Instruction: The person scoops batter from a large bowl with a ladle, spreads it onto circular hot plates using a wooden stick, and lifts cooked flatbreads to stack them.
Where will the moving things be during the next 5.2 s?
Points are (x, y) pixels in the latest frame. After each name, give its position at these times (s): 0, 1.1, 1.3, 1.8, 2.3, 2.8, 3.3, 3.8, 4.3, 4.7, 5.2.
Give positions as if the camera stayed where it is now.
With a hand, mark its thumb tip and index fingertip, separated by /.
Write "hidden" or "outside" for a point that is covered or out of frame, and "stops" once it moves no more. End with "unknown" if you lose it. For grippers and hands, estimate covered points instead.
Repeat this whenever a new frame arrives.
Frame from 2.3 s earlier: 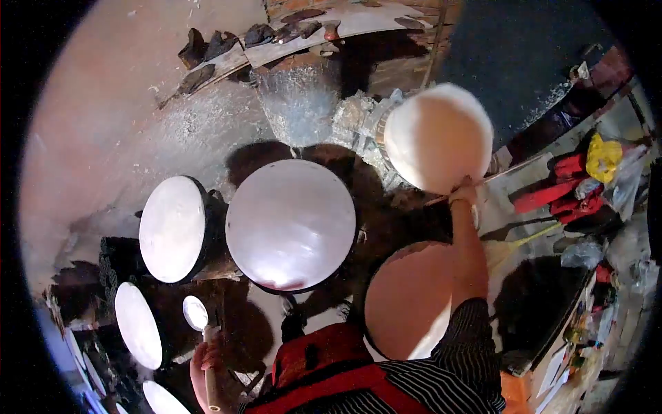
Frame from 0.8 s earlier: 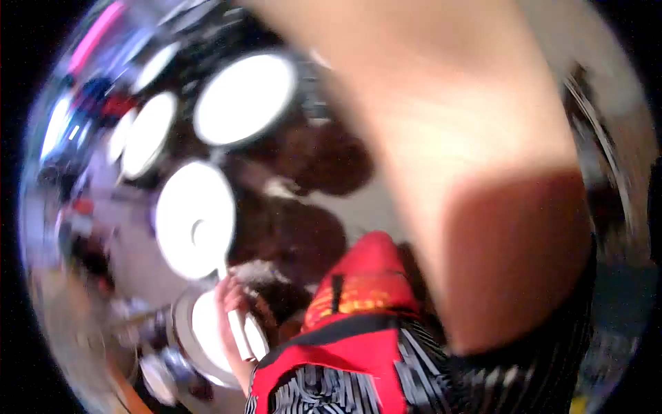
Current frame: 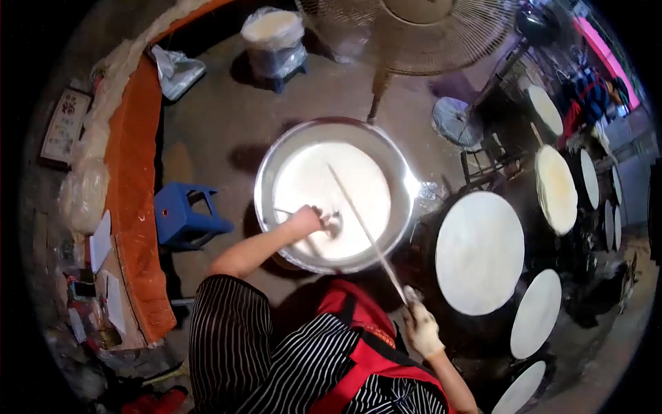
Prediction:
metal ladle with pale handle: (317, 220) (295, 122) (283, 77) (451, 326) outside outside outside outside outside outside outside
long wooden spreading stick: (372, 241) (387, 222) (413, 176) (470, 373) outside outside outside outside outside outside outside
left hand: (313, 223)/(328, 218) (297, 132)/(303, 146) (284, 88)/(281, 103) (451, 327)/(435, 333) outside outside outside outside outside outside outside
right hand: (408, 313)/(411, 291) (409, 317)/(423, 294) (408, 295)/(431, 276) (407, 404)/(428, 407) outside outside outside outside outside outside outside

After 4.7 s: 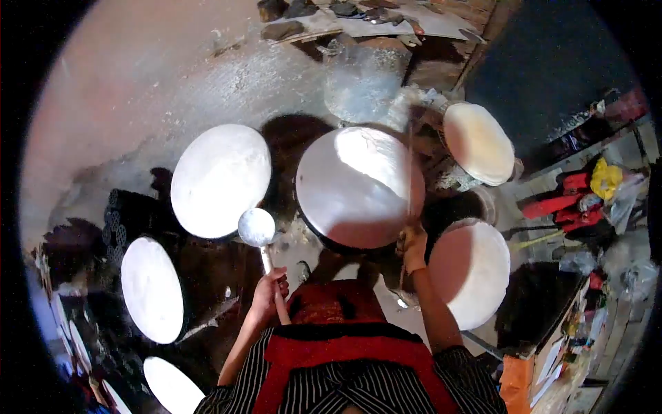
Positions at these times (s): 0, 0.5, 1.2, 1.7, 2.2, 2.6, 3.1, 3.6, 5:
metal ladle with pale handle: (268, 263) (274, 293) (291, 332) (283, 304) (213, 329) (214, 338) (244, 333) (295, 326) (317, 288)
long wooden spreading stick: (409, 202) (397, 191) (373, 198) (372, 242) (288, 198) (313, 248) (320, 254) (368, 256) (391, 244)
left hand: (284, 271)/(282, 274) (290, 293)/(294, 289) (308, 334)/(310, 326) (296, 316)/(302, 304) (226, 341)/(234, 335) (224, 344)/(232, 337) (256, 341)/(264, 332) (310, 333)/(315, 325) (322, 294)/(322, 297)
right hand: (405, 222)/(401, 226) (419, 219)/(414, 218) (405, 223)/(399, 220) (401, 281)/(396, 276) (283, 217)/(285, 208) (306, 262)/(306, 254) (321, 278)/(319, 272) (382, 281)/(375, 278) (398, 270)/(394, 265)

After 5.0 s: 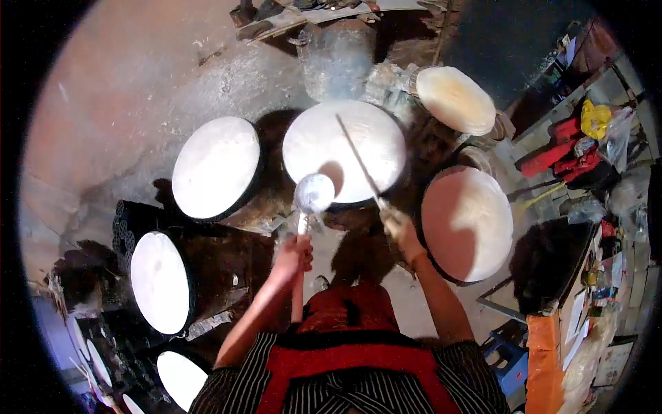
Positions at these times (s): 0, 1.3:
metal ladle with pale handle: (303, 233) (297, 283)
long wooden spreading stick: (373, 189) (353, 225)
left hand: (308, 238)/(310, 243) (300, 284)/(299, 287)
right hand: (385, 214)/(381, 211) (384, 272)/(389, 249)

